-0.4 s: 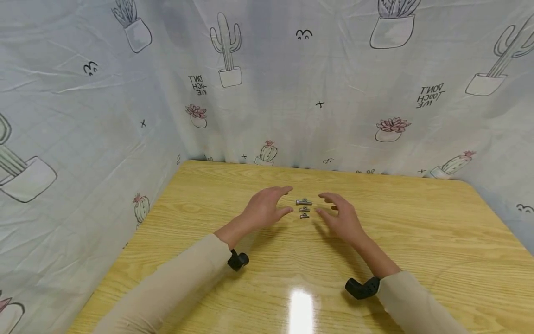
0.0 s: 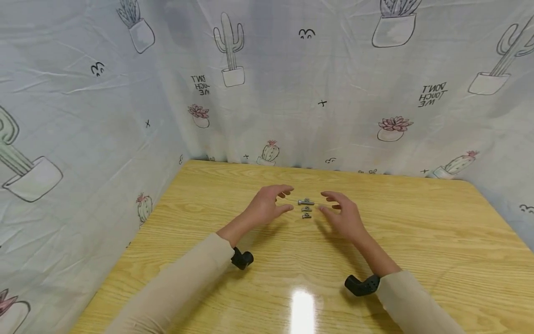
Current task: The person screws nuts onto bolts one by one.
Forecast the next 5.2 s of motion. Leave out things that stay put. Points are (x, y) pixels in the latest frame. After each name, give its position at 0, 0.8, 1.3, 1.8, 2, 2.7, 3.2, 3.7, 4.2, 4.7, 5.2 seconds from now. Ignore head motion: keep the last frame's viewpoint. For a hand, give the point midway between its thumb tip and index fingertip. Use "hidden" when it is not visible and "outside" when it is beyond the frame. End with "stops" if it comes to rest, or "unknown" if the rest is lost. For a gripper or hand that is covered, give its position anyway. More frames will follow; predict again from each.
left hand: (292, 198) (293, 200) (295, 204) (298, 214) (298, 216) (300, 219) (302, 218) (303, 218) (301, 218) stops

